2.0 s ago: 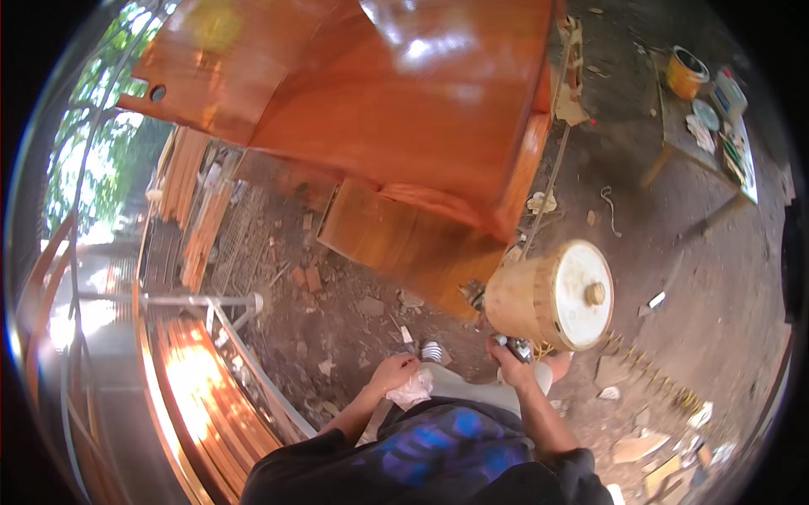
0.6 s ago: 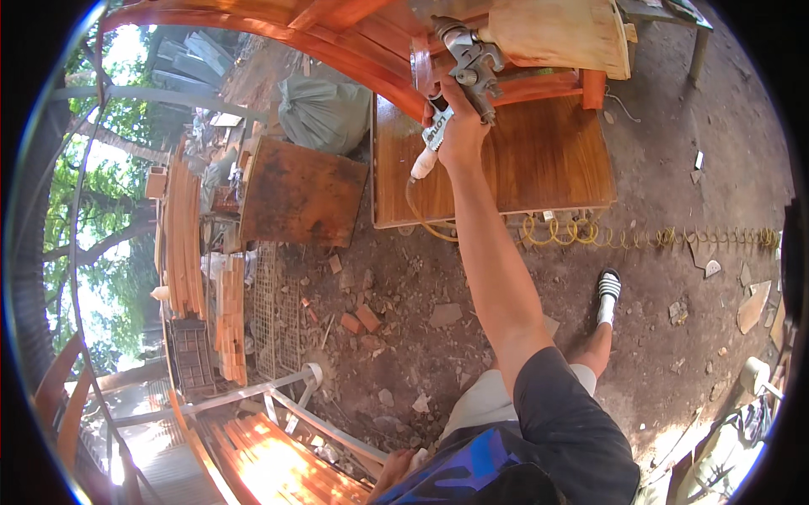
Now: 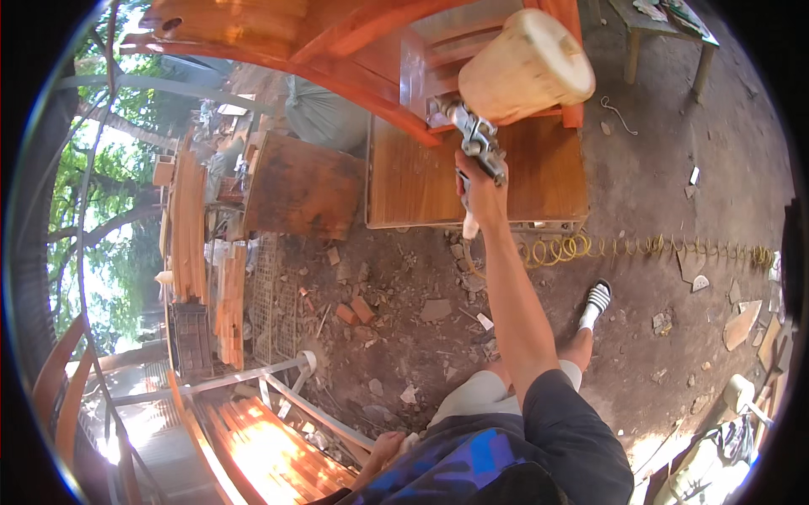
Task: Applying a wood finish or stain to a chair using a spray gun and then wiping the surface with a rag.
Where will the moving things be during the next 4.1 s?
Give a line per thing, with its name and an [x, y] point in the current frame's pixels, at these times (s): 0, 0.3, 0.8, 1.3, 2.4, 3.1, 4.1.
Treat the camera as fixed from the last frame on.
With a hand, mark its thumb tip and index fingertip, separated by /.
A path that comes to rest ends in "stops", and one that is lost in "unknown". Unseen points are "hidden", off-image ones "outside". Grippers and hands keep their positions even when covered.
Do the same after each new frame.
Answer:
spray gun with plastic cup: [493, 107] [578, 148] hidden hidden outside outside outside
round cream cup lid: [556, 53] [620, 102] hidden hidden hidden hidden outside
yellow coiled air hose: [588, 247] [690, 247] hidden [693, 56] outside outside outside
pink-stained rag: [410, 443] [442, 412] [627, 248] [659, 148] [682, 55] [677, 43] [677, 46]
left hand: [405, 439]/[404, 438] [434, 403]/[432, 402] [624, 199]/[618, 203] [658, 121]/[646, 109] [666, 50]/[664, 56] [663, 42]/[662, 47] [663, 43]/[660, 50]
right hand: [459, 151]/[460, 160] [556, 196]/[556, 195] unknown

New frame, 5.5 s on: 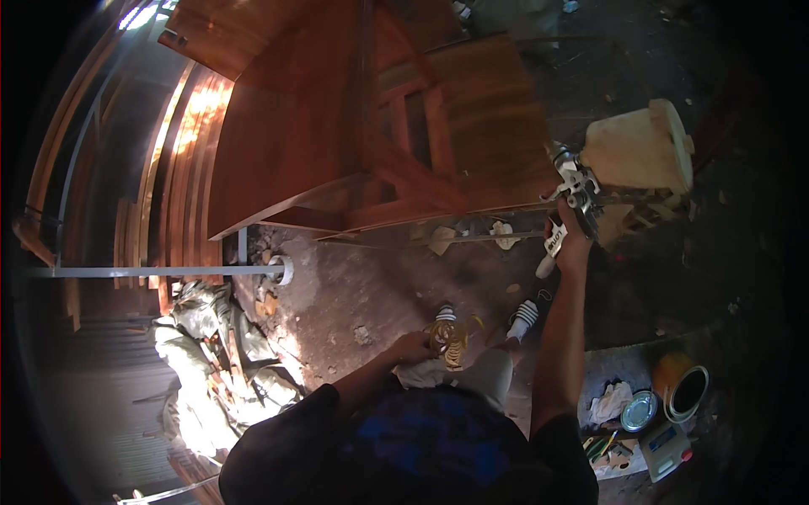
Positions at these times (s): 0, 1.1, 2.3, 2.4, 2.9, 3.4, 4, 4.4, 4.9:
spray gun with plastic cup: [597, 170] [516, 145] outside outside [342, 501] [407, 482] [559, 477] [609, 447] [609, 459]
round cream cup lid: [674, 145] [513, 69] outside outside outside [448, 498] [595, 472] [634, 431] [620, 460]
yellow coiled air hose: [447, 341] [459, 337] [308, 412] [297, 416] [300, 458] [335, 465] [454, 489] [517, 496] [558, 460]
pink-stained rag: [420, 372] [434, 366] [398, 349] [396, 339] [388, 421] [427, 440] [573, 418] [575, 402] [611, 408]
left hand: [437, 356]/[437, 348] [451, 348]/[448, 340] [395, 350]/[397, 347] [387, 327]/[385, 341] [370, 420]/[383, 428] [418, 459]/[426, 457] [566, 443]/[568, 439] [607, 406]/[604, 410] [624, 405]/[622, 400]
right hand: [562, 200]/[557, 193] [523, 190]/[526, 192] [340, 481]/[370, 480] [323, 479]/[337, 481] [325, 481]/[327, 477] [376, 473]/[377, 472] [515, 478]/[524, 476] [571, 464]/[578, 461] [591, 451]/[600, 450]

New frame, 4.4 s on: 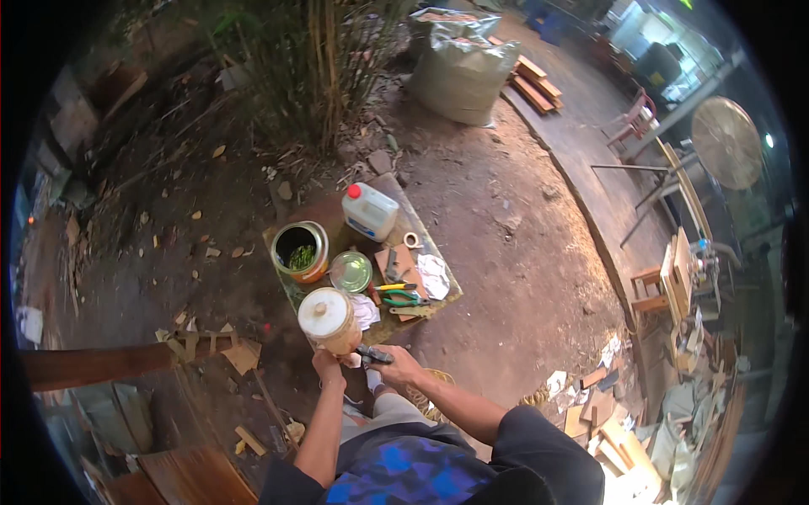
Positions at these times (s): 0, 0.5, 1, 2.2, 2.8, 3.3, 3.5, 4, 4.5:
spray gun with plastic cup: [341, 336] [372, 301] [251, 325] [259, 302] [259, 292] stops
round cream cup lid: [324, 312] [381, 279] [255, 317] [332, 313] stops
yellow coiled air hose: [436, 389] [385, 369] [338, 371] [323, 354] [325, 353] [316, 358] [315, 360] [316, 364] [318, 367]
pink-stained rag: [350, 360] [348, 305] stops
open orange can of wood finish: [301, 251] [301, 251] [301, 251] [301, 251] [307, 248] [289, 250] [283, 251] [267, 257] [256, 264]
left hand: [328, 341]/[336, 337] [330, 311]/[332, 310] [266, 320]/[243, 310] [268, 304]/[247, 285] [268, 295]/[249, 279] stops
right hand: [373, 365]/[372, 354] [369, 334]/[369, 319] [278, 352]/[279, 322] [322, 320]/[321, 292] [330, 225]/[330, 229] [311, 219]/[313, 222] [303, 219]/[307, 222] [284, 231]/[292, 231] [269, 243]/[279, 242]

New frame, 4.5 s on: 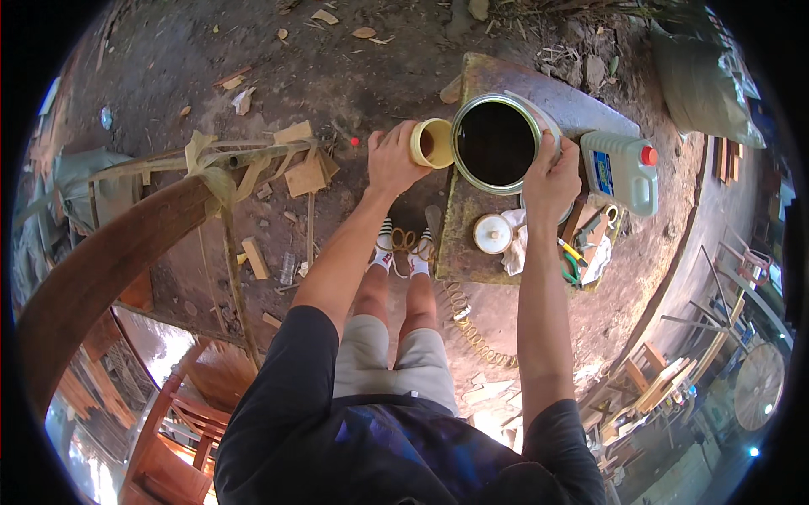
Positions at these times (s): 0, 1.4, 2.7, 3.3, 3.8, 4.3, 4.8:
spray gun with plastic cup: [430, 149] [418, 155] [441, 155] [462, 150] [420, 199] [407, 229] [416, 232]
round cream cup lid: [492, 234] [492, 234] [492, 234] [492, 234] [491, 233] [482, 249] [500, 260]
yellow coiled air hose: [473, 335] [471, 334] [487, 340] [511, 335] [511, 315] [503, 321] [508, 325]
small white rag: [514, 220] [514, 220] [514, 220] [514, 220] [514, 220] [514, 220] [523, 259]
open orange can of wood finish: [501, 144] [487, 146] [524, 144] [538, 140] stops
left hand: [431, 162]/[419, 124] [420, 169]/[405, 132] [450, 169]/[431, 131] [470, 166]/[454, 120] [443, 214]/[418, 168] [434, 243]/[410, 200] [442, 252]/[419, 206]
right hand: [549, 136]/[556, 141] [512, 143]/[525, 144] [575, 134]/[579, 137] [589, 145]/[581, 144] [488, 249]/[510, 218] [479, 264]/[499, 230] [531, 261]/[535, 261]

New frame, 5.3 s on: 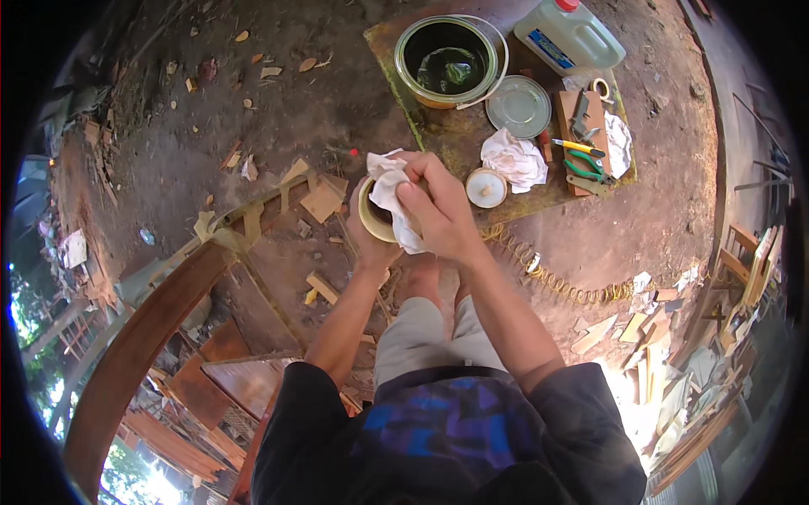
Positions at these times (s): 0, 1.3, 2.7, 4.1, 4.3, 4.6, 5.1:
spray gun with plastic cup: [377, 212] [412, 221] [613, 206] [582, 111] [614, 127] hidden hidden
round cream cup lid: [485, 188] [390, 224] [643, 195] [587, 89] [605, 100] hidden hidden
yellow coiled air hose: [550, 280] [533, 320] [651, 329] [621, 304] [661, 310] hidden hidden
left hand: [413, 214]/[376, 179] [440, 219]/[407, 167] [626, 217]/[607, 169] [574, 98]/[574, 106] [625, 128]/[616, 131] [695, 172]/[685, 165] [772, 165]/[768, 156]
right hand: [404, 186]/[407, 177] [450, 233]/[374, 203] [581, 254]/[604, 225] [604, 346]/[600, 343] [617, 333]/[612, 333] [711, 282]/[705, 283] [713, 275]/[712, 274]

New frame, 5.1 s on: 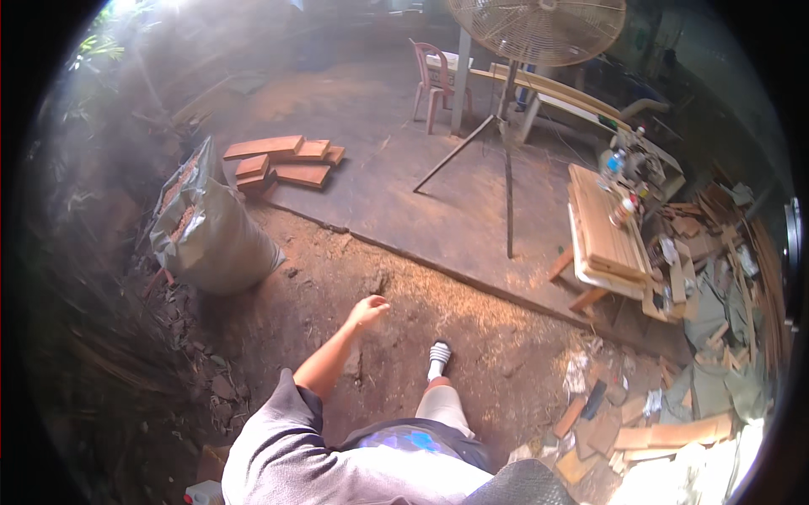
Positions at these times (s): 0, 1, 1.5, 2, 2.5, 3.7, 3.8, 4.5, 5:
left hand: [387, 310]/[384, 304] [327, 180]/[326, 190] [348, 94]/[347, 98] [332, 84]/[332, 87] [363, 47]/[360, 50] [389, 28]/[389, 30] [396, 24]/[396, 26] [395, 34]/[393, 36] [424, 23]/[423, 25]
right hand: [517, 441]/[516, 443] [424, 144]/[429, 147] [440, 113]/[444, 118] [378, 59]/[378, 61] [370, 29]/[368, 32] [397, 6]/[396, 7] [399, 6]/[398, 7] [419, 7]/[418, 8] [454, 31]/[454, 32]

